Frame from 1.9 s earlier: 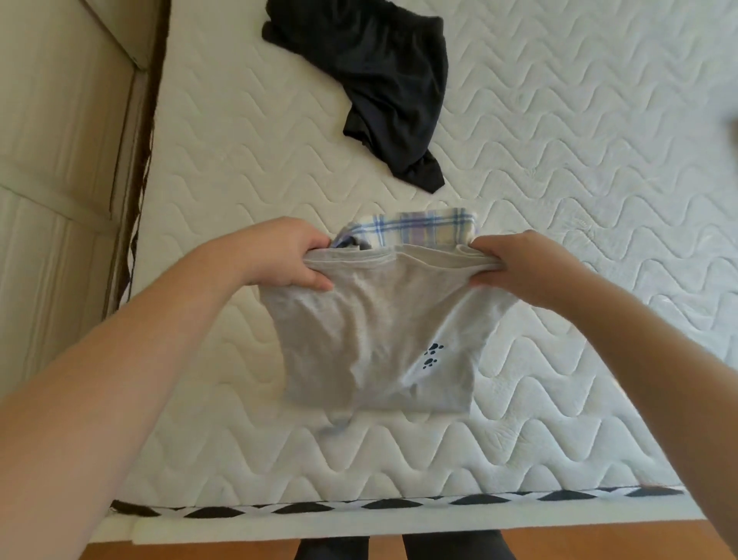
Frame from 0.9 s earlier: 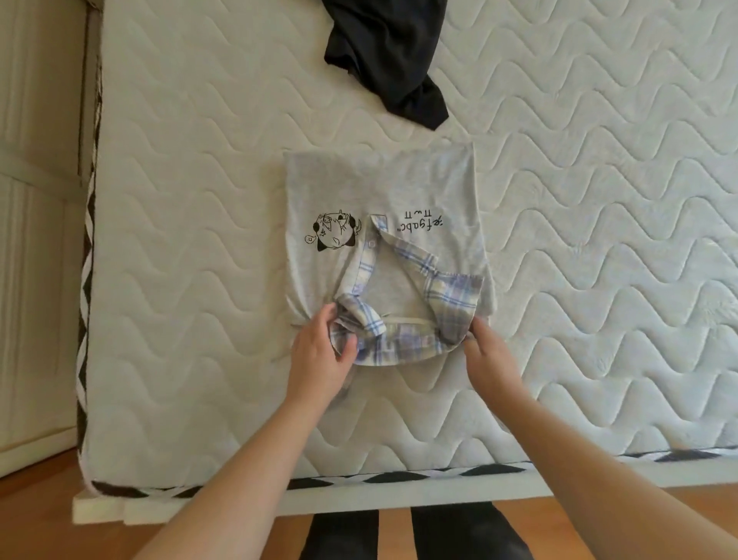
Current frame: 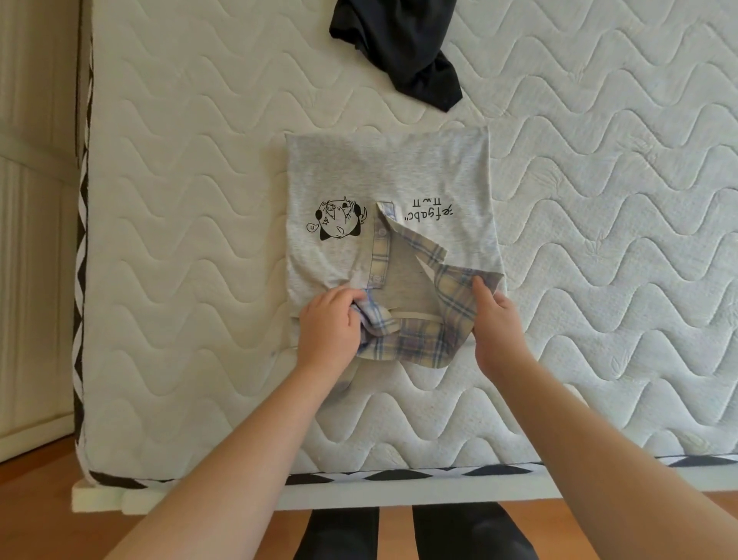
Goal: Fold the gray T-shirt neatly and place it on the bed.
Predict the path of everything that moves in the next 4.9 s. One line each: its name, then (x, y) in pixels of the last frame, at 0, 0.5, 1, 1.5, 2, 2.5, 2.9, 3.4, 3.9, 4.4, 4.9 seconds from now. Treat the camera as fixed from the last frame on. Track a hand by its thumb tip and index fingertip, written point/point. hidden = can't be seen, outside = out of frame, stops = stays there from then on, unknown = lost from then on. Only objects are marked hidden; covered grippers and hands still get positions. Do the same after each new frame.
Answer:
left hand: (349, 304)/(364, 294) (379, 303)/(373, 290) (381, 310)/(388, 300) (364, 273)/(355, 295) (360, 292)/(331, 275) (348, 312)/(329, 309) (345, 315)/(355, 320) (340, 303)/(337, 280) (316, 306)/(304, 295) (347, 302)/(353, 295) (376, 288)/(356, 262)
right hand: (473, 277)/(454, 286) (469, 279)/(450, 293) (437, 297)/(419, 275) (419, 268)/(428, 278) (422, 325)/(461, 305) (459, 311)/(449, 316) (457, 315)/(452, 325) (466, 297)/(462, 292) (477, 298)/(483, 291) (433, 282)/(430, 270) (421, 303)/(417, 279)

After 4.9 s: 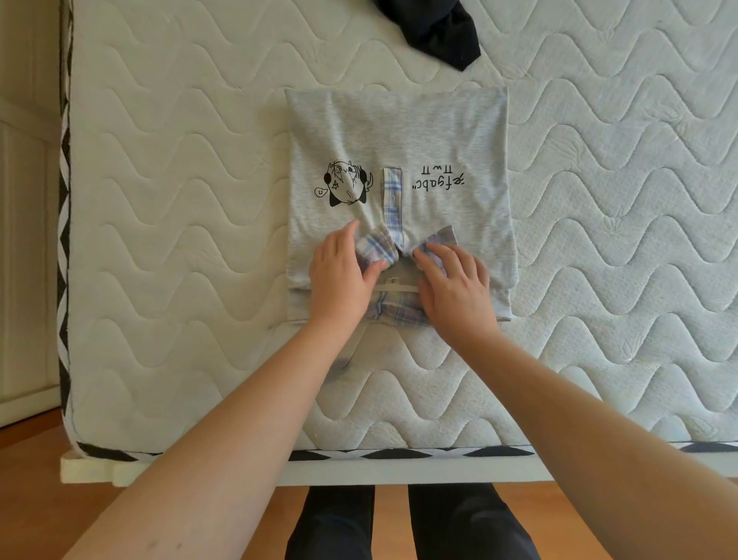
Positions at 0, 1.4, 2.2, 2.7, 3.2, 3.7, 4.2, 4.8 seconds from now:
left hand: (381, 261)/(359, 233) (362, 286)/(363, 320) (352, 301)/(322, 288) (338, 303)/(331, 294) (338, 319)/(333, 316) (392, 284)/(391, 242) (422, 261)/(403, 244) (422, 239)/(412, 227)
right hand: (428, 279)/(424, 252) (441, 305)/(435, 331) (457, 305)/(470, 311) (413, 278)/(417, 258) (387, 235)/(399, 252) (436, 279)/(448, 242) (478, 278)/(498, 247) (498, 284)/(510, 293)

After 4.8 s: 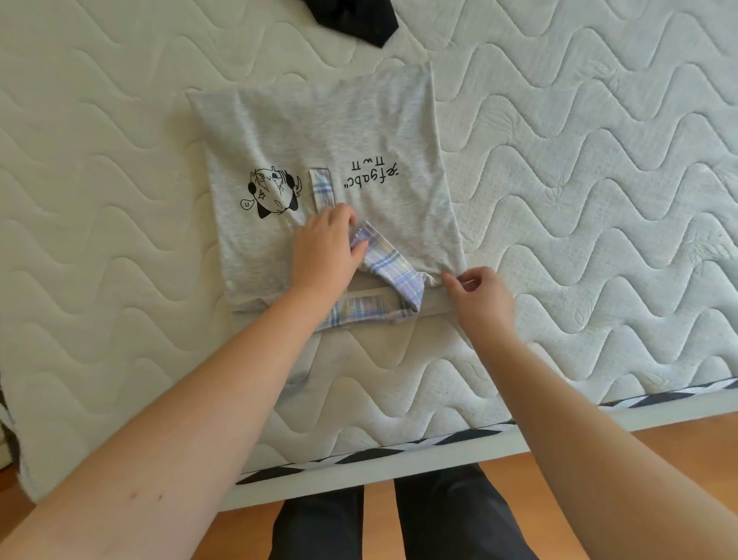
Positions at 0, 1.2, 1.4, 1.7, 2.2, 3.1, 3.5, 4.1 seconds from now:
gray T-shirt with plaid collar: (332, 196) (332, 206) (334, 209) (361, 241) (453, 262) (465, 267) (462, 267) (536, 290)
left hand: (362, 239)/(350, 227) (250, 295)/(238, 301) (260, 298)/(256, 295) (329, 350)/(324, 349) (520, 377)/(511, 393) (542, 222)/(556, 202) (534, 219)/(519, 191) (546, 217)/(526, 189)
right hand: (447, 273)/(460, 279) (389, 299)/(392, 306) (387, 296)/(394, 300) (445, 306)/(446, 305) (587, 277)/(589, 264) (468, 371)/(465, 371) (453, 349)/(442, 351) (578, 355)/(558, 337)

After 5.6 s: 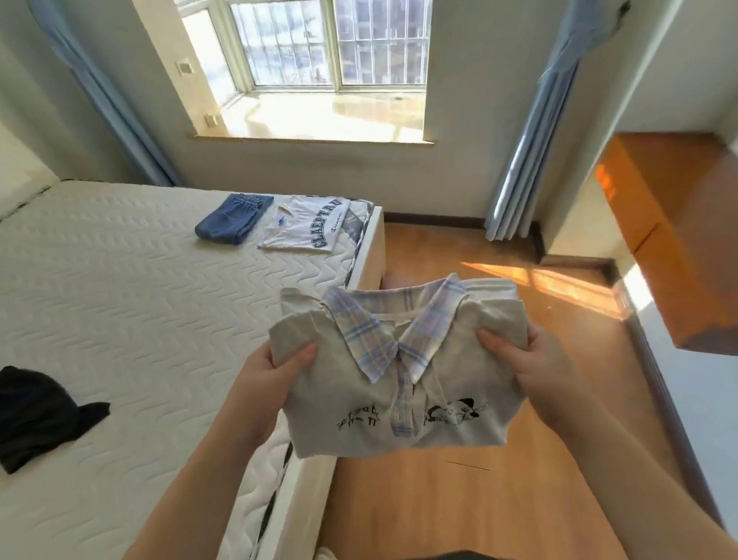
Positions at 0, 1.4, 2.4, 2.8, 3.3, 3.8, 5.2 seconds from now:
gray T-shirt with plaid collar: (398, 369) (488, 186) (400, 150) (375, 151) (349, 157) (325, 174) (309, 223)
left hand: (313, 345)/(317, 337) (439, 171)/(440, 172) (368, 154)/(369, 158) (352, 156)/(345, 162) (337, 168)/(333, 167) (315, 188)/(311, 190) (264, 237)/(264, 239)
right hand: (480, 331)/(476, 323) (533, 158)/(532, 159) (421, 122)/(419, 128) (388, 124)/(385, 126) (356, 133)/(353, 136) (331, 150)/(327, 151) (286, 201)/(287, 201)

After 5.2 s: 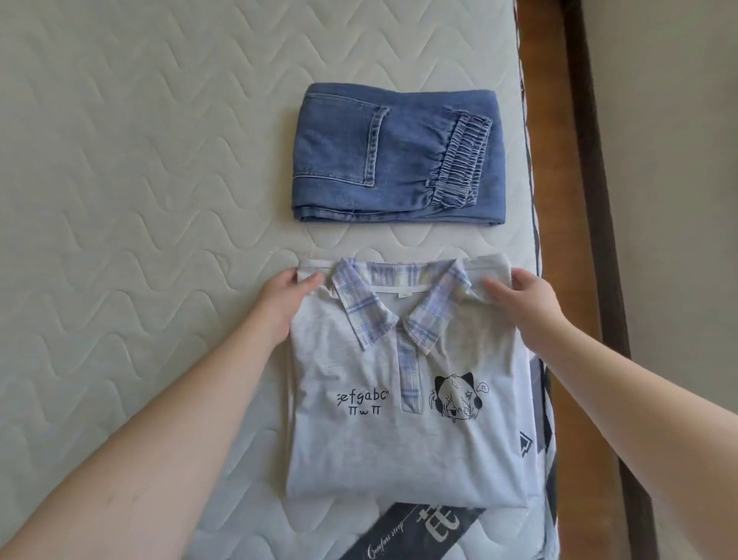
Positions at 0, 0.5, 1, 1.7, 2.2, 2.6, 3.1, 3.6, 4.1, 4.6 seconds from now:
left hand: (322, 274)/(321, 275) (310, 284)/(288, 273) (321, 435)/(311, 438) (371, 428)/(364, 390) (390, 413)/(376, 372) (350, 422)/(324, 381) (353, 317)/(329, 282) (356, 312)/(332, 277) (380, 448)/(362, 409) outside/(321, 516)
right hand: (482, 280)/(486, 280) (492, 287)/(515, 271) (485, 440)/(526, 460) (456, 439)/(466, 396) (417, 411)/(435, 369) (454, 412)/(497, 370) (426, 319)/(454, 277) (429, 319)/(455, 276) (414, 458)/(422, 415) outside/(498, 514)

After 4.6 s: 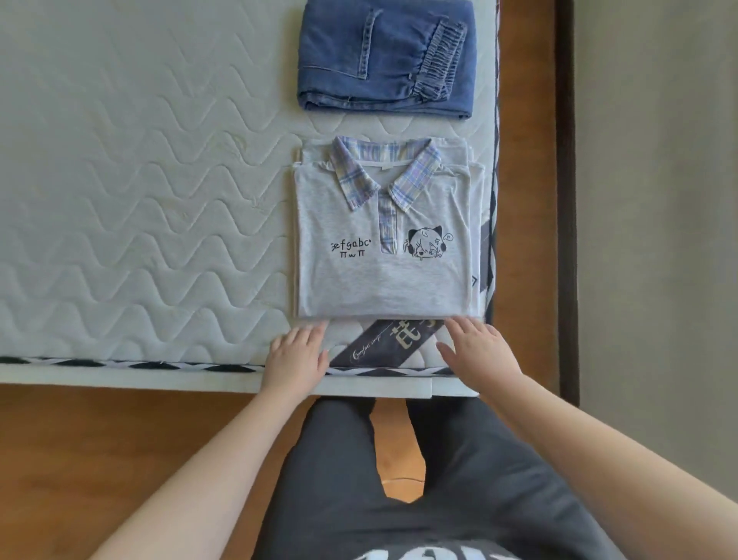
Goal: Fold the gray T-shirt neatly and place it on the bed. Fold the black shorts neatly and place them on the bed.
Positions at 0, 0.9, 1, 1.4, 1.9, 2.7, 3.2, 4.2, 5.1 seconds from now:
left hand: (324, 349)/(321, 320) (313, 551)/(304, 426) outside/(287, 473) outside outside outside outside outside outside
right hand: (438, 338)/(446, 316) (464, 496)/(484, 447) (474, 534)/(487, 470) outside outside outside outside outside outside

